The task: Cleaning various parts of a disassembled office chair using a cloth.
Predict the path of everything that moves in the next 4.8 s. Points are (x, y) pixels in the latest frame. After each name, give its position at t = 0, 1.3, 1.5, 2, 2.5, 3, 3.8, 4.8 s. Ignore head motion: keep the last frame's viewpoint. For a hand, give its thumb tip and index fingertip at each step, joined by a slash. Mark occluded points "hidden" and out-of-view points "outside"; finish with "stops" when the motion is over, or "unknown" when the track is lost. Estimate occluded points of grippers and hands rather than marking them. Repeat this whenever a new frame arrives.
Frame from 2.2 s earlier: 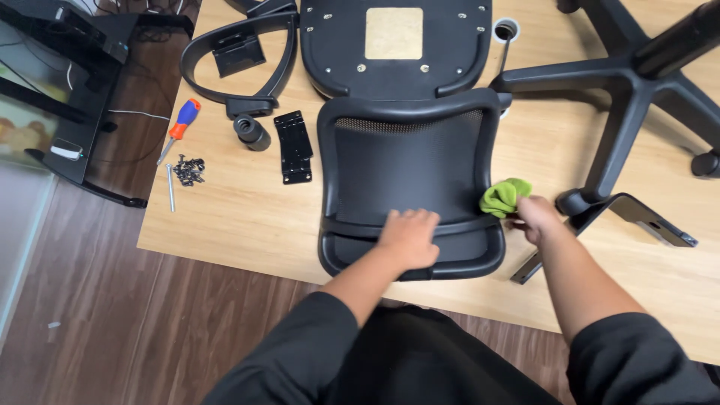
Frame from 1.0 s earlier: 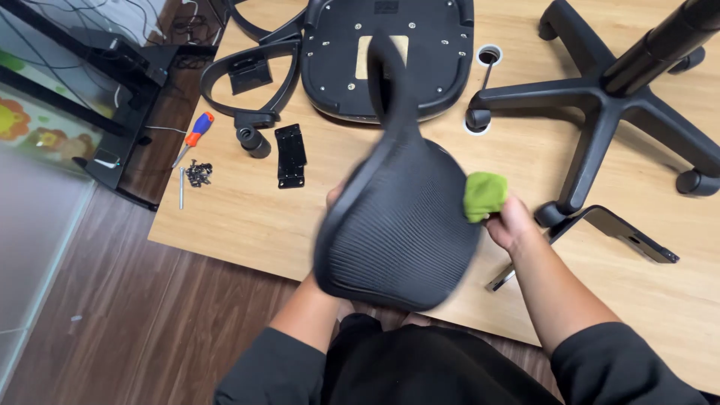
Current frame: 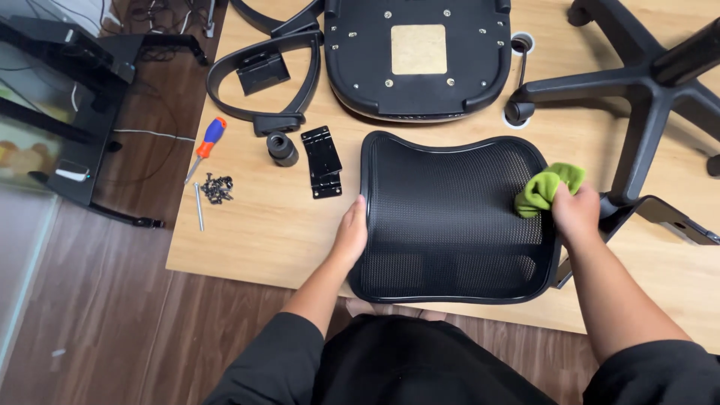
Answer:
green cloth: (548, 188) (398, 194) (455, 156) (489, 166) (386, 217) (402, 134) (386, 166) (360, 281)
left hand: (359, 198)/(368, 198) (351, 194)/(357, 199) (357, 195)/(362, 200) (358, 191)/(363, 194) (346, 188)/(356, 194) (349, 188)/(355, 192) (348, 188)/(359, 194) (358, 175)/(381, 187)
right hand: (556, 180)/(553, 179) (401, 223)/(396, 191) (439, 181)/(444, 156) (498, 176)/(491, 160) (396, 238)/(381, 213) (401, 146)/(404, 135) (397, 195)/(383, 172) (374, 298)/(348, 284)

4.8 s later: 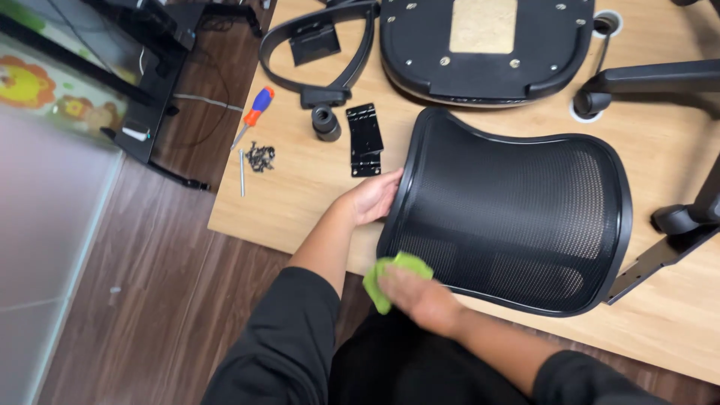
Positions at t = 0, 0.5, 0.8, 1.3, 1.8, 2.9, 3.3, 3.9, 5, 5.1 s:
black mesh chair backrest: (509, 214) (509, 214) (509, 210) (511, 205) (505, 235) (495, 231) (489, 223) (487, 210) (482, 208) (481, 208)
green cloth: (394, 278) (395, 253) (396, 221) (401, 194) (404, 150) (488, 149) (575, 150) (597, 167) (510, 212) (531, 221)
left hand: (402, 168)/(424, 182) (399, 168)/(420, 187) (404, 164)/(425, 181) (398, 248)/(396, 230) (396, 258)/(380, 236) (389, 256)/(374, 233) (386, 250)/(376, 230) (398, 179)/(395, 196) (395, 172)/(391, 192) (395, 173)/(391, 191)
right hand: (406, 298)/(380, 280) (404, 274)/(381, 252) (400, 240)/(382, 223) (386, 230)/(375, 212) (412, 143)/(410, 143) (503, 158)/(505, 156) (581, 152)/(586, 155) (609, 170)/(610, 171) (493, 239)/(485, 214) (526, 244)/(515, 217)

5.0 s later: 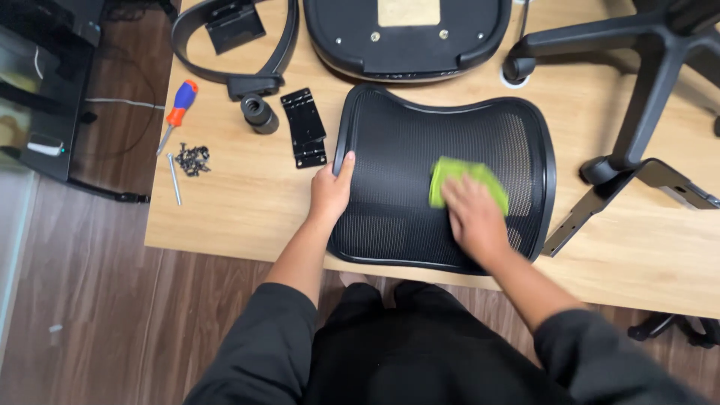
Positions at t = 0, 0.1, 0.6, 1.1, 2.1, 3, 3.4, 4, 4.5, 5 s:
black mesh chair backrest: (441, 182) (440, 182) (445, 185) (444, 186) (457, 187) (453, 188) (448, 185) (441, 185) (445, 187) (440, 182)
green cloth: (467, 183) (487, 190) (563, 215) (550, 189) (445, 258) (395, 279) (370, 270) (370, 266) (337, 254) (484, 272)
left hand: (352, 154)/(349, 175) (352, 155)/(350, 175) (357, 154)/(352, 178) (355, 152)/(351, 168) (343, 179)/(351, 180) (336, 188)/(346, 187) (331, 186)/(343, 190) (331, 184)/(352, 195) (332, 182)/(343, 187) (332, 185)/(349, 196)
right hand: (454, 212)/(444, 188) (485, 213)/(473, 187) (556, 228)/(558, 216) (554, 213)/(559, 194) (420, 278)/(444, 257) (410, 304)/(384, 277) (386, 291)/(372, 269) (379, 286)/(363, 265) (350, 273)/(333, 256) (495, 290)/(480, 270)

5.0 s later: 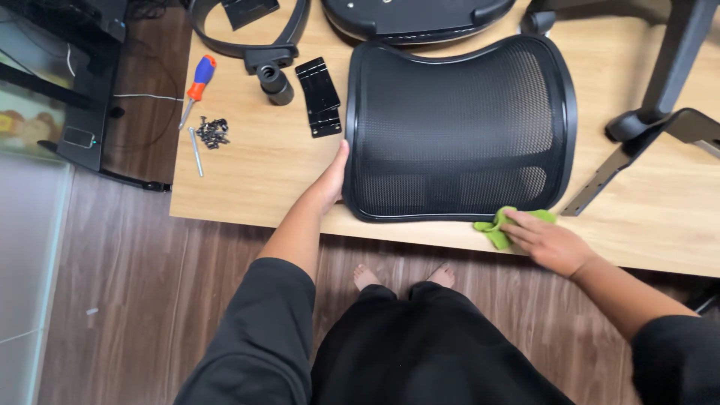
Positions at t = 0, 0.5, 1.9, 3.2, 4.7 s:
black mesh chair backrest: (457, 133) (457, 137) (461, 147) (466, 138) (461, 150)
green cloth: (509, 226) (601, 53) (564, 138) (349, 71) (558, 79)
left hand: (344, 142)/(362, 158) (343, 146)/(357, 157) (346, 150)/(353, 156) (350, 150)/(360, 155) (346, 159)/(354, 161)
right hand: (521, 244)/(504, 224) (629, 71)/(620, 40) (578, 128)/(583, 127) (351, 76)/(350, 76) (566, 86)/(575, 94)

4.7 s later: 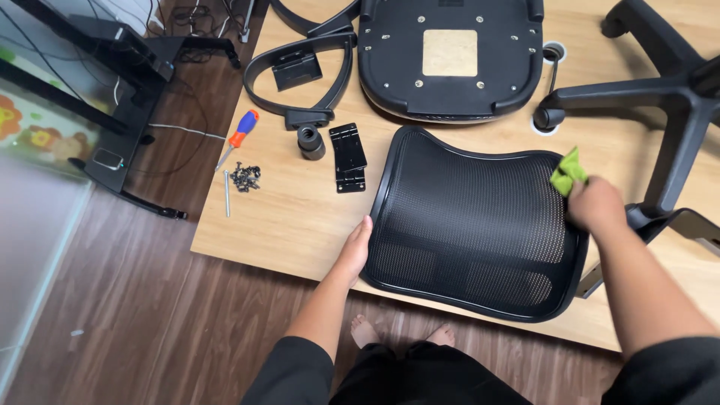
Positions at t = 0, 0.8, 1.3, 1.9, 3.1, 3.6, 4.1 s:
green cloth: (568, 173) (388, 182) (371, 244) (411, 296) (552, 175) (528, 194) (545, 173)
left hand: (366, 218)/(371, 218) (355, 211)/(376, 216) (355, 210)/(374, 221) (383, 217)/(387, 217) (370, 215)/(373, 214) (371, 215)/(373, 213) (367, 216)/(367, 215)
right hand: (576, 182)/(584, 189) (377, 209)/(370, 186) (362, 279)/(355, 253) (420, 321)/(401, 304) (562, 173)/(567, 155) (532, 208)/(532, 183) (541, 185)/(549, 157)

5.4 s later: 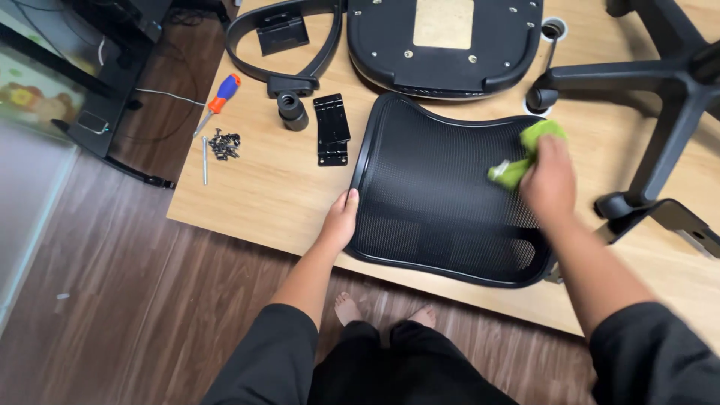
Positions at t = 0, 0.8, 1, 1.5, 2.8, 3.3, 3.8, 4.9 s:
black mesh chair backrest: (452, 194) (460, 188) (456, 191) (467, 184) (479, 189) (463, 193) (465, 193) (461, 180)
green cloth: (529, 150) (407, 135) (467, 124) (380, 115) (392, 112) (367, 253) (382, 261) (536, 132)
left hand: (354, 191)/(356, 190) (351, 190)/(354, 191) (347, 189)/(349, 189) (353, 185)/(356, 184) (361, 185)/(366, 188) (353, 178)/(364, 184) stops
right hand: (537, 163)/(535, 141) (417, 134)/(411, 115) (478, 127)/(477, 115) (388, 109)/(385, 90) (400, 105)/(395, 92) (386, 279)/(368, 262) (402, 287)/(384, 266) (558, 119)/(567, 130)

